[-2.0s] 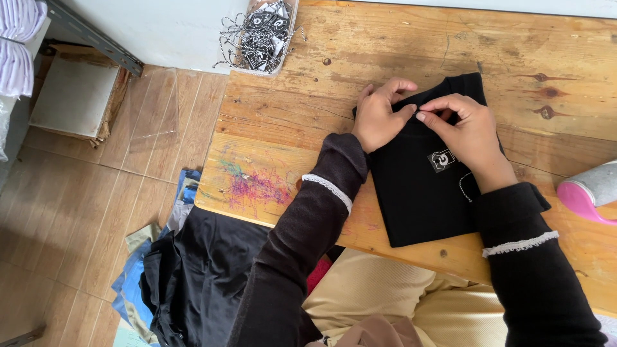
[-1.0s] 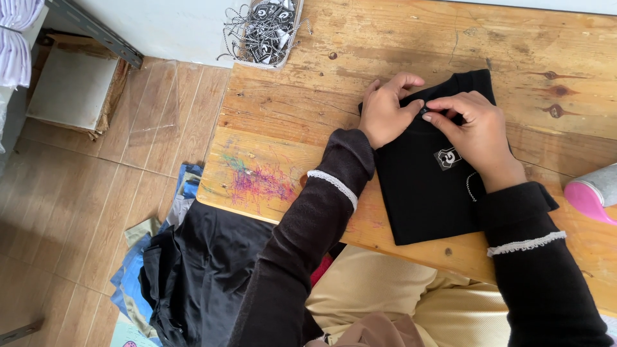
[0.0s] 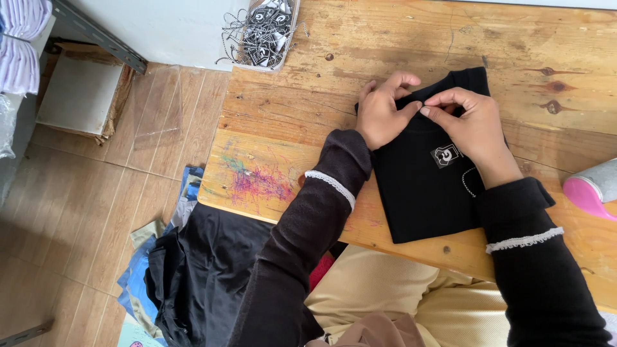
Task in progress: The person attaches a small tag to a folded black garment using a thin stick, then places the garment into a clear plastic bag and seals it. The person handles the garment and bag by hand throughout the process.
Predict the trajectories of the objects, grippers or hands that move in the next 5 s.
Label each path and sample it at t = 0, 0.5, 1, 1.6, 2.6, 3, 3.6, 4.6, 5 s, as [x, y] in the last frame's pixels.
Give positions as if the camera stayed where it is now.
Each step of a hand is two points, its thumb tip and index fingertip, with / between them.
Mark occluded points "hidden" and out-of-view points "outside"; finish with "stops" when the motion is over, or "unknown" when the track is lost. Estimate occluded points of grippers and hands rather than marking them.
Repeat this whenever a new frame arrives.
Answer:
black and white tag string: [464, 173] [466, 174] [468, 172] [471, 171] [471, 171] [472, 171] [471, 171] [467, 177] [473, 145]
right hand: [421, 110]/[426, 107] [427, 108]/[427, 102] [426, 112]/[428, 103] [439, 114]/[436, 105] [444, 108]/[444, 107] [442, 111]/[442, 110] [440, 110]/[439, 110] [424, 113]/[428, 111] [368, 41]/[364, 33]

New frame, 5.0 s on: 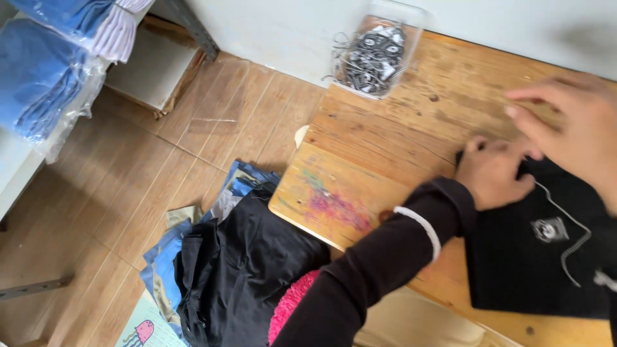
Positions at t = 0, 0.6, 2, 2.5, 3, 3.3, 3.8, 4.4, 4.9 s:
folded black shirt: [538, 241] [507, 247] [523, 233] [537, 238] [541, 237] [539, 237] [537, 236] [542, 237] [542, 236]
black and white tag string: [584, 229] hidden [567, 233] [577, 242] [582, 245] [580, 248] [571, 246] [583, 238] [584, 239]
thin wooden stick: hidden hidden [550, 177] [570, 187] [567, 188] [564, 187] [561, 184] [572, 189] [572, 189]
left hand: [527, 177]/[534, 157] [524, 177]/[530, 180] [525, 174]/[528, 159] [533, 175]/[537, 161] [535, 175]/[541, 160] [536, 177]/[542, 162] [531, 177]/[544, 160] [535, 181]/[544, 163] [538, 178]/[544, 170]
right hand: [510, 105]/[506, 95] [425, 46]/[398, 49] [569, 188]/[566, 183] [588, 195]/[587, 191] [583, 196]/[584, 193] [585, 193]/[579, 191] [580, 191]/[576, 191] [580, 196]/[581, 190] [579, 197]/[580, 192]

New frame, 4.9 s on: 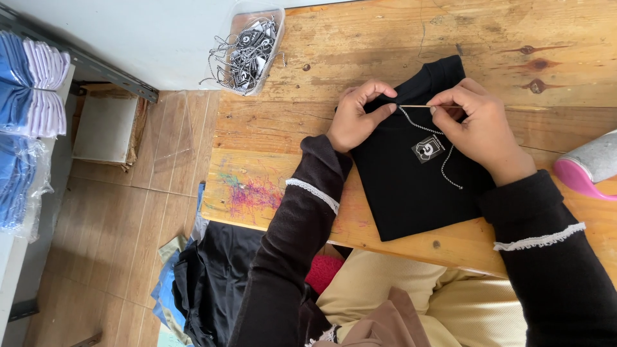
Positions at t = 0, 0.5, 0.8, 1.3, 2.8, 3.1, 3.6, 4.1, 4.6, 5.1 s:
black and white tag string: [450, 147] [450, 150] [449, 155] [452, 148] [450, 153] [449, 155] [455, 142] [456, 136] [446, 162] [444, 164]
thin wooden stick: [424, 106] [422, 107] [421, 108] [427, 107] [421, 107] [418, 107] [434, 103] [456, 71] [421, 89] [414, 91]
right hand: [434, 110]/[430, 106] [430, 111]/[426, 107] [429, 111]/[424, 109] [440, 109]/[435, 109] [429, 110]/[425, 107] [425, 110]/[422, 108] [440, 104]/[437, 104] [462, 84]/[451, 69] [411, 105]/[410, 105] [411, 104]/[408, 108]

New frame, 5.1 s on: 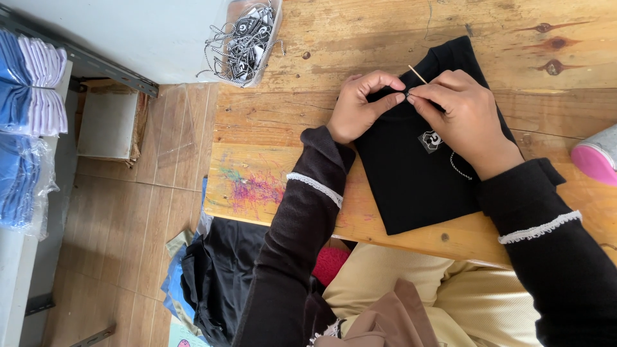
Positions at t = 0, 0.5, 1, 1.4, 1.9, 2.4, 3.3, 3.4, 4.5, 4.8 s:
black and white tag string: [452, 154] [459, 143] [460, 143] [459, 145] [455, 154] stops
thin wooden stick: [420, 77] [431, 67] [422, 95] [421, 94] [415, 95] [409, 97] [432, 91] [424, 93] [425, 104] [423, 106]
right hand: [416, 91]/[413, 95] [435, 93]/[419, 81] [439, 95]/[430, 93] [440, 93]/[430, 93] [433, 92]/[423, 94] [423, 94]/[412, 95] [425, 94]/[417, 88] [414, 99]/[413, 90] [403, 103]/[408, 93] [405, 101]/[405, 93]

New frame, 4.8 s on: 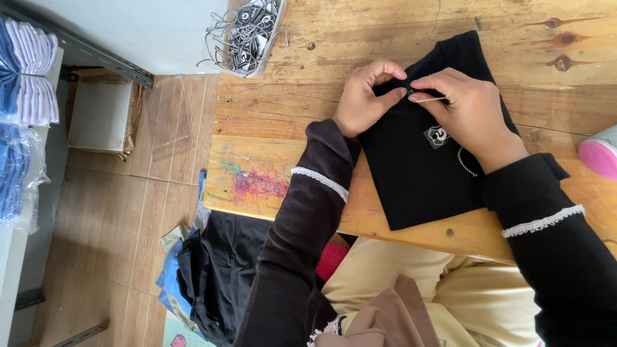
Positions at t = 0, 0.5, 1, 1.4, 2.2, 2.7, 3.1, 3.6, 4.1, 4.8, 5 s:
black and white tag string: [460, 150] [460, 148] [464, 145] [462, 146] [461, 148] [477, 120] [471, 138] [467, 141] [460, 151] [459, 152] [463, 146]
thin wooden stick: [431, 99] [436, 91] [434, 92] [433, 92] [433, 92] [475, 75] [456, 91] [449, 93] [436, 101] [430, 105] [434, 77]
right hand: [412, 94]/[413, 85] [409, 96]/[416, 88] [414, 95]/[415, 85] [414, 93]/[416, 88] [413, 89]/[417, 88] [450, 77]/[455, 65] [431, 90]/[432, 76] [427, 93]/[424, 80] [424, 83]/[421, 86] [415, 93]/[419, 89] [439, 86]/[424, 75]

